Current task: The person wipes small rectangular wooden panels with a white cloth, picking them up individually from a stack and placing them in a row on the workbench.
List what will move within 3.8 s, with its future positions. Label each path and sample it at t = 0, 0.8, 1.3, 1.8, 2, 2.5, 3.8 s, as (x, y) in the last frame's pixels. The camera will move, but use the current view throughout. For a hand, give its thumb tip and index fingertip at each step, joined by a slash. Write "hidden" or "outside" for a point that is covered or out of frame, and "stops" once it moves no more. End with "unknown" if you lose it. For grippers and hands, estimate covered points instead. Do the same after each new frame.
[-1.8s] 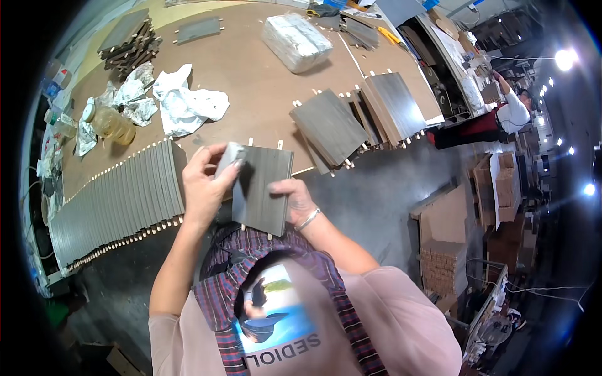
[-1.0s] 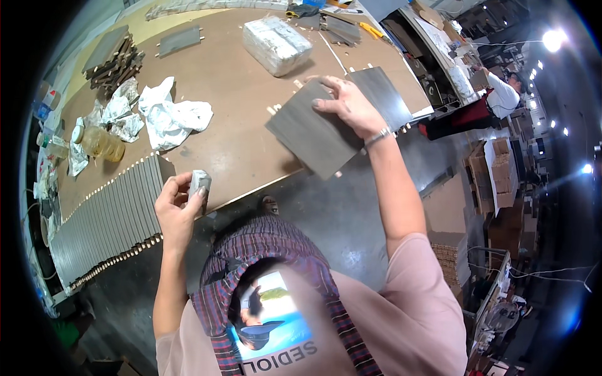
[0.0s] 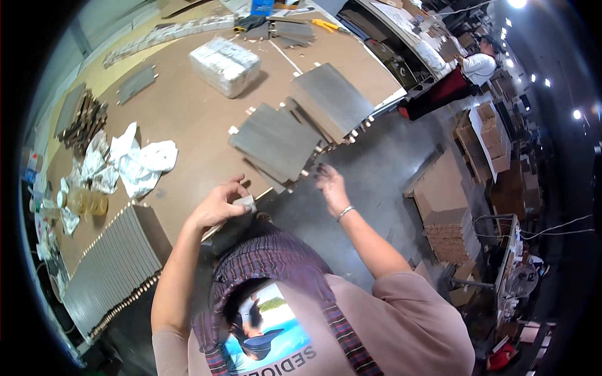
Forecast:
small folded grey-white cloth pad: (244, 205) (222, 189) (295, 147) (226, 91) (201, 137) hidden (149, 247)
left hand: (246, 211)/(248, 198) (220, 187)/(226, 180) (294, 157)/(296, 137) (230, 98)/(225, 83) (206, 144)/(199, 126) (148, 252)/(134, 231) (152, 253)/(140, 239)
right hand: (316, 184)/(318, 166) (293, 192)/(301, 174) (270, 165)/(288, 154) (276, 177)/(294, 171) (290, 192)/(295, 168) (140, 286)/(94, 273) (309, 24)/outside

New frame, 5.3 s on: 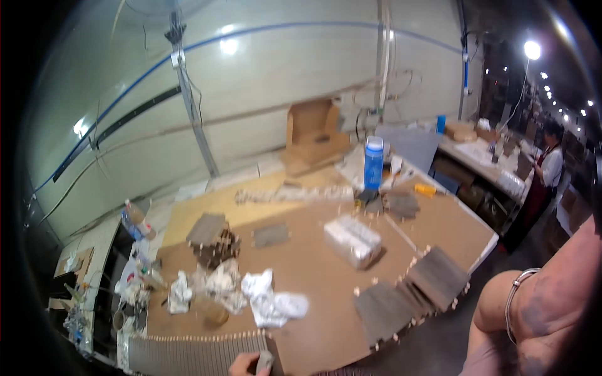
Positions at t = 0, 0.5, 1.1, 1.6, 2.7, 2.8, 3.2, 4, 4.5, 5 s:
small folded grey-white cloth pad: (264, 363) (265, 374) outside outside (293, 355) (296, 357) (306, 341) (302, 338) (341, 374) (281, 363)
grey wooden panel with dowels: hidden hidden (269, 361) (302, 356) (325, 342) (323, 339) (316, 359) (322, 365) (337, 336) (310, 359)
left hand: (267, 360)/(261, 353) outside/(260, 368) outside outside (292, 357)/(293, 346) (299, 362)/(295, 350) (305, 347)/(297, 333) (306, 340)/(296, 331) outside/(330, 368) (270, 360)/(276, 351)
right hand: (499, 238)/(498, 205) (397, 301)/(418, 268) (268, 370)/(282, 368) (310, 358)/(304, 348) (353, 319)/(316, 320) (353, 312)/(312, 316) (326, 332)/(301, 339) (337, 363)/(315, 353) (365, 311)/(336, 311) (325, 337)/(309, 340)

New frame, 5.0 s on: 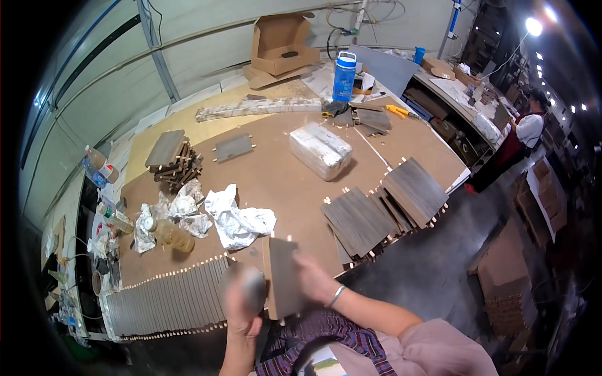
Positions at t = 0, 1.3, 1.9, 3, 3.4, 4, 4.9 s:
small folded grey-white cloth pad: (252, 285) hidden hidden (246, 315) (245, 315) (239, 310) hidden
grey wooden panel with dowels: (283, 278) (310, 268) (351, 213) (356, 225) (365, 216) stops
left hand: (240, 281)/(246, 271) (305, 309)/(295, 291) (262, 291)/(257, 282) (250, 319)/(241, 308) (246, 318)/(238, 306) (243, 318)/(235, 305) (298, 242)/(298, 241)
right hand: (297, 250)/(280, 255) (323, 240)/(302, 246) (380, 230)/(371, 223) (342, 254)/(336, 266) (302, 277)/(302, 280) (272, 280)/(270, 275) (314, 273)/(308, 262)

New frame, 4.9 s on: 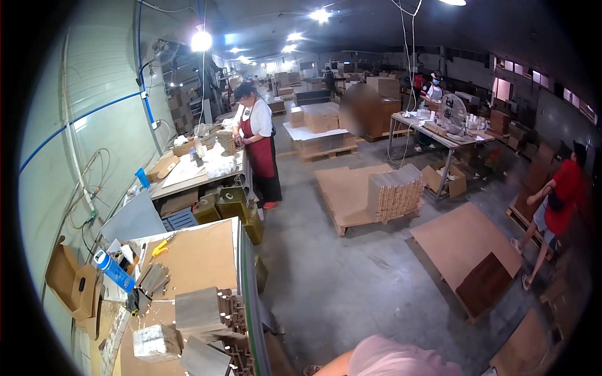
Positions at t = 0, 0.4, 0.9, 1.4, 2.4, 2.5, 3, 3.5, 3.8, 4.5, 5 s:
right hand: outside outside outside (222, 373)/outside outside outside outside outside outside outside outside

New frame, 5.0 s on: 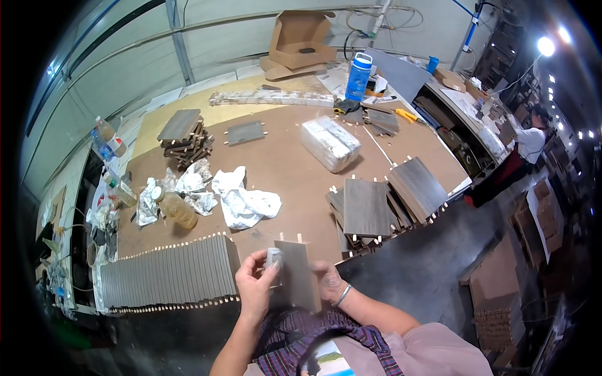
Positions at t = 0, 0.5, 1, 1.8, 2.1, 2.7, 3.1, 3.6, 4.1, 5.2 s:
small folded grey-white cloth pad: (274, 263) (259, 255) (318, 288) (265, 279) (262, 288) (251, 297) (207, 317) (244, 289) (278, 280) (300, 240)
grey wooden panel with dowels: (296, 275) (300, 270) (288, 259) (307, 240) (357, 207) (374, 202) stops
grey wooden panel with dowels: hidden hidden hidden hidden hidden hidden (239, 266) (296, 246) (297, 259) hidden
grey wooden panel with dowels: hidden hidden hidden hidden hidden hidden (226, 268) (246, 252) stops
left hand: (279, 265)/(275, 253) (271, 259)/(262, 248) (306, 289)/(306, 271) (262, 290)/(256, 271) (264, 297)/(255, 280) (254, 307)/(242, 290) (216, 323)/(199, 310) (250, 300)/(238, 282) (272, 286)/(267, 266) (300, 248)/(286, 230)
right hand: (310, 262)/(289, 260) (319, 249)/(286, 253) (304, 238)/(279, 251) (328, 210)/(288, 215) (347, 197)/(356, 174) (335, 242)/(326, 227) (237, 264)/(241, 257) (307, 240)/(303, 237) (310, 249)/(295, 236) (293, 262)/(294, 239)

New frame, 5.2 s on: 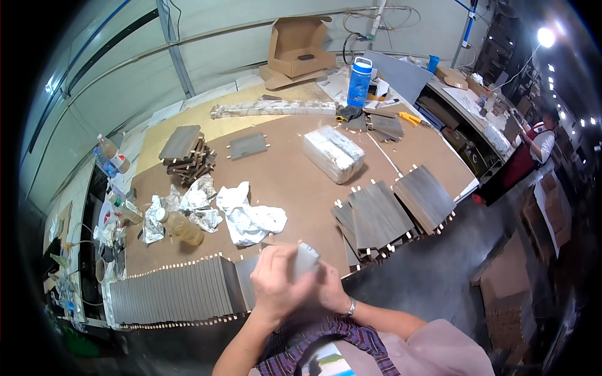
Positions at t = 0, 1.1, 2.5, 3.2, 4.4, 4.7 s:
small folded grey-white cloth pad: (304, 260) hidden (295, 290) (262, 290) (250, 255) (315, 292)
grey wooden panel with dowels: hidden (302, 276) (304, 277) (297, 270) (306, 270) (309, 254)
left hand: (305, 268)/(290, 251) (278, 285)/(276, 274) (291, 297)/(285, 281) (263, 290)/(264, 277) (260, 262)/(249, 253) (312, 299)/(304, 283)
right hand: (299, 280)/(299, 257) (323, 266)/(305, 256) (323, 245)/(294, 253) (312, 250)/(302, 249) (333, 259)/(299, 257) (327, 238)/(302, 237)

